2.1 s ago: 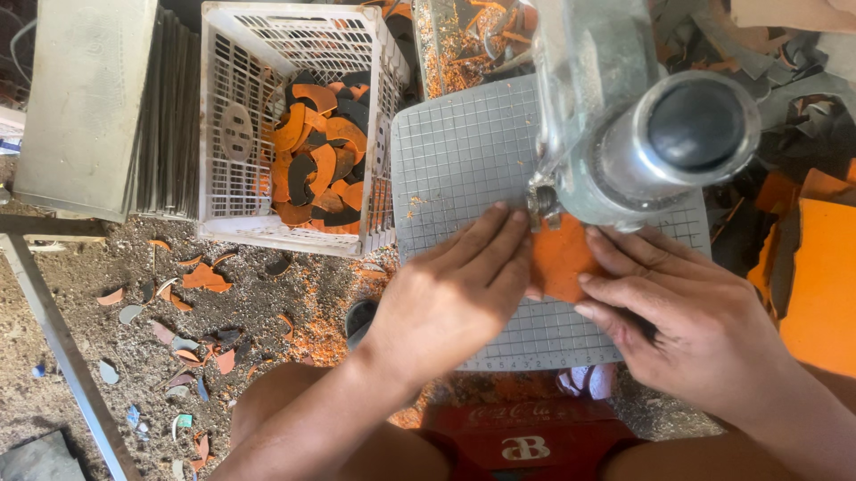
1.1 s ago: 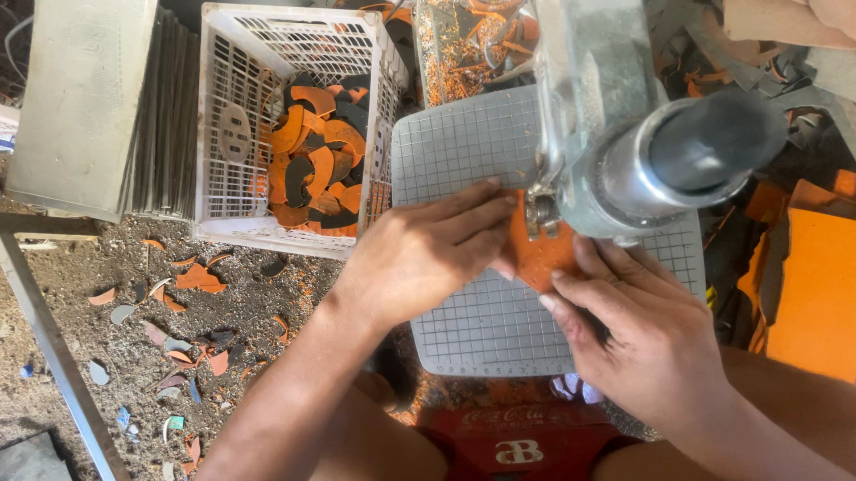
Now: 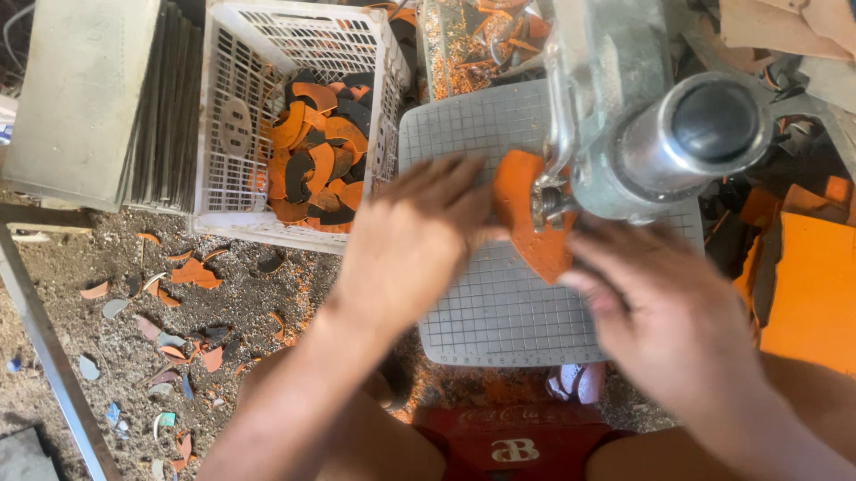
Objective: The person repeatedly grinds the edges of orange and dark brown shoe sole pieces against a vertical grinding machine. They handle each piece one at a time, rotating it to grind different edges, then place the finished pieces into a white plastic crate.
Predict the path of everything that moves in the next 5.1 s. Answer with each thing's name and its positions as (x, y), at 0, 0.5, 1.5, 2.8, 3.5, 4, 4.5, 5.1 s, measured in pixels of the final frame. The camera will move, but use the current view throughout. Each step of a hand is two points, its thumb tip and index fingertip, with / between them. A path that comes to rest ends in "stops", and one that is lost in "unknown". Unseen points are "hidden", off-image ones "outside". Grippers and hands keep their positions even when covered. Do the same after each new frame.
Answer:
curved orange sole piece: (531, 214) (530, 207) (535, 188) (546, 168) (505, 121) (333, 75) (319, 129) (319, 129)
left hand: (512, 225)/(491, 190) (561, 280)/(507, 242) (547, 262)/(512, 200) (533, 236)/(530, 177) (505, 165)/(477, 143) (311, 92)/(287, 58) (271, 168)/(269, 153) (280, 203)/(271, 192)
right hand: (578, 271)/(575, 231) (583, 262)/(579, 225) (581, 259)/(578, 224) (585, 264)/(579, 219) (583, 231)/(586, 215) (666, 186)/(668, 173) (622, 265)/(628, 263) (551, 323)/(547, 310)

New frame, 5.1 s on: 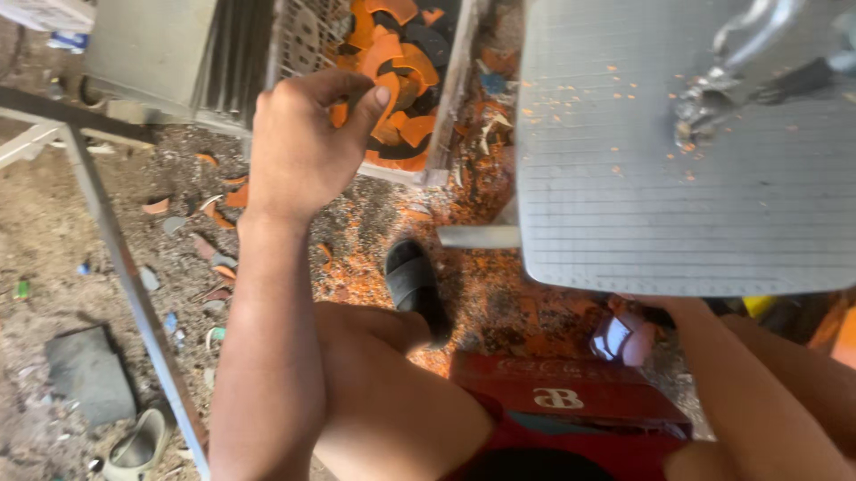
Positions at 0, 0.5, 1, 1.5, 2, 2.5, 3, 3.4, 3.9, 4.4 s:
curved orange sole piece: hidden (683, 364) (685, 211) (699, 205) (701, 201) (701, 199) (695, 196) (697, 189) (691, 181) (690, 170)
left hand: (383, 87)/(370, 77) (467, 63)/(444, 45) (655, 259)/(636, 204) (655, 222)/(659, 179) (649, 213)/(661, 170) (648, 211)/(661, 168) (645, 201)/(657, 162) (648, 197)/(657, 153) (639, 176)/(649, 147) (638, 167)/(652, 127)
right hand: (609, 280)/(605, 268) (751, 385)/(720, 339) (748, 297)/(716, 242) (743, 306)/(727, 255) (736, 303)/(727, 248) (741, 290)/(723, 237) (744, 281)/(725, 230) (742, 270)/(724, 215) (723, 258)/(721, 213) (705, 251)/(710, 203)

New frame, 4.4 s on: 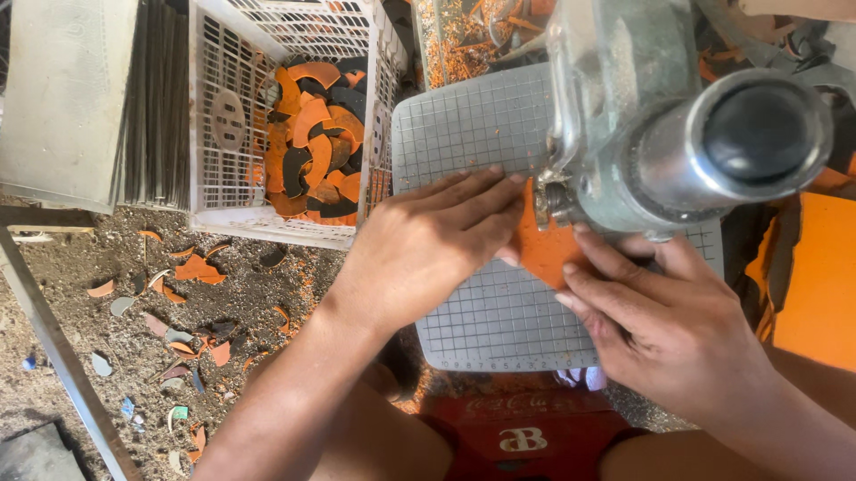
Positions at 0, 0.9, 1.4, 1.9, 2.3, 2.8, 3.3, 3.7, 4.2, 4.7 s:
curved orange sole piece: (547, 240) (530, 199) (530, 202) (532, 193) (536, 180) (540, 165) (550, 158) (559, 152) (543, 113) (279, 123)
left hand: (501, 244)/(506, 207) (495, 209)/(495, 145) (571, 281)/(502, 238) (561, 275)/(503, 227) (547, 269)/(500, 216) (535, 256)/(509, 202) (527, 247)/(508, 196) (525, 232)/(528, 177) (508, 165)/(543, 144) (232, 135)/(182, 105)
right hand: (577, 310)/(570, 269) (540, 278)/(550, 250) (584, 274)/(594, 226) (572, 271)/(584, 193) (569, 263)/(594, 227) (569, 259)/(598, 229) (571, 254)/(595, 229) (569, 256)/(574, 215) (573, 242)/(588, 208) (768, 198)/(765, 184)

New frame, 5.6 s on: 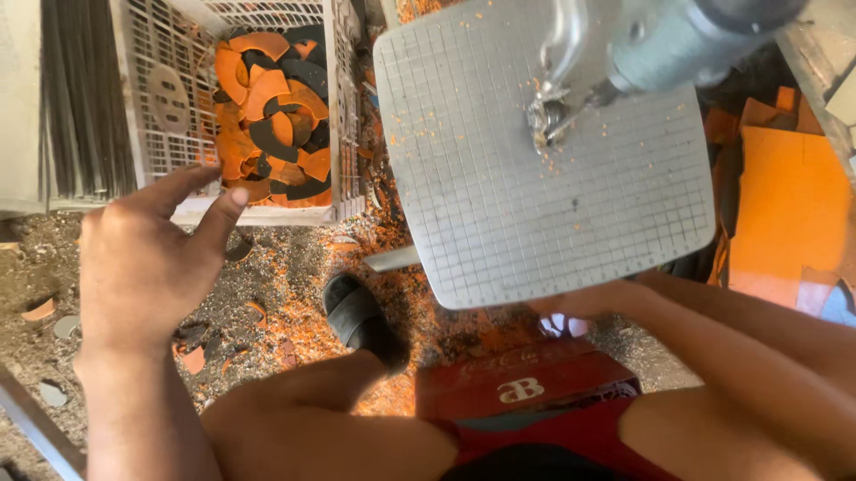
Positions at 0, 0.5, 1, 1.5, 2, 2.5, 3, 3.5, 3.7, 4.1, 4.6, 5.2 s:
curved brown and orange sole piece: hidden (586, 226) (571, 214) (572, 200) (571, 196) (569, 192) (554, 182) (548, 171) (544, 167) (535, 154) (538, 155) (531, 138)
left hand: (242, 190)/(210, 164) (458, 276)/(441, 240) (557, 275)/(514, 212) (581, 250)/(524, 189) (582, 239)/(525, 185) (568, 232)/(519, 175) (554, 222)/(508, 157) (519, 209)/(510, 140) (505, 207)/(507, 131) (500, 194)/(517, 107) (575, 226)/(514, 177) (542, 202)/(508, 154)
right hand: (565, 304)/(542, 277) (658, 272)/(648, 232) (645, 289)/(593, 255) (646, 278)/(603, 233) (648, 271)/(609, 224) (632, 257)/(600, 220) (615, 249)/(586, 212) (568, 246)/(564, 207) (567, 242)/(554, 201) (537, 235)/(542, 193) (592, 207)/(596, 136) (566, 206)/(586, 131)

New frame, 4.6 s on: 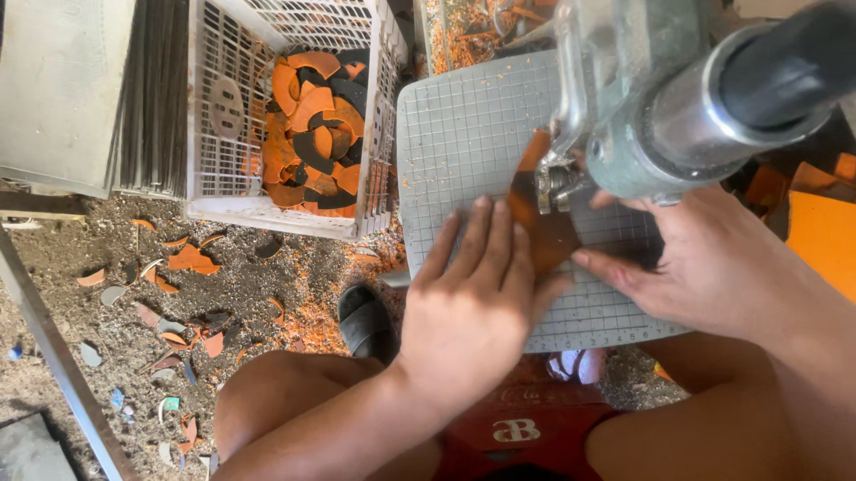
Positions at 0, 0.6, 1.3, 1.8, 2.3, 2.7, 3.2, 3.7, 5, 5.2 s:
curved brown and orange sole piece: (538, 210) (533, 197) (532, 182) (531, 171) (532, 156) (534, 120) (338, 147) (317, 173) stops
left hand: (566, 284)/(512, 229) (536, 255)/(510, 205) (533, 227)/(513, 187) (527, 216)/(512, 176) (526, 208)/(512, 172) (523, 179)/(511, 137) (317, 178)/(300, 154) (258, 227)/(243, 198) (347, 231)/(327, 207) (352, 236)/(331, 213)
right hand: (587, 265)/(598, 198) (563, 259)/(589, 190) (573, 242)/(606, 213) (578, 228)/(591, 201) (588, 213)/(583, 183) (592, 197)/(589, 174) (717, 220)/(729, 205) (530, 315)/(530, 301) (531, 317)/(514, 294) (546, 358)/(515, 333)

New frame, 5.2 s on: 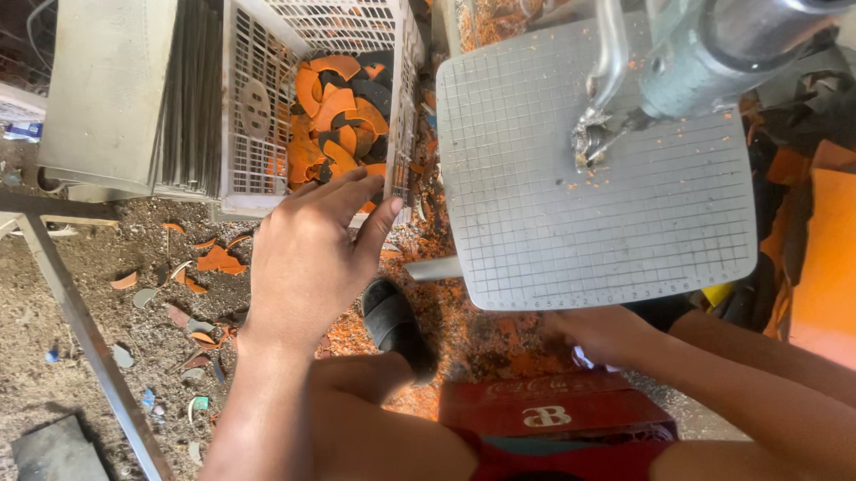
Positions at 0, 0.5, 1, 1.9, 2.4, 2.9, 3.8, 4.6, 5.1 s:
brown sole piece with orange stripe: hidden (620, 225) (607, 237) (622, 217) (618, 215) (612, 211) (599, 202) (592, 199) (588, 194)
left hand: (396, 204)/(374, 184) (463, 234)/(443, 211) (585, 295)/(564, 247) (623, 291)/(590, 230) (603, 266)/(581, 226) (595, 255)/(574, 215) (565, 226)/(553, 186) (604, 264)/(557, 216) (610, 253)/(557, 218)
right hand: (574, 346)/(541, 323) (684, 249)/(699, 191) (683, 301)/(659, 257) (693, 273)/(670, 234) (684, 277)/(663, 240) (658, 276)/(654, 235) (601, 272)/(617, 235) (648, 254)/(618, 229) (629, 243)/(653, 195)

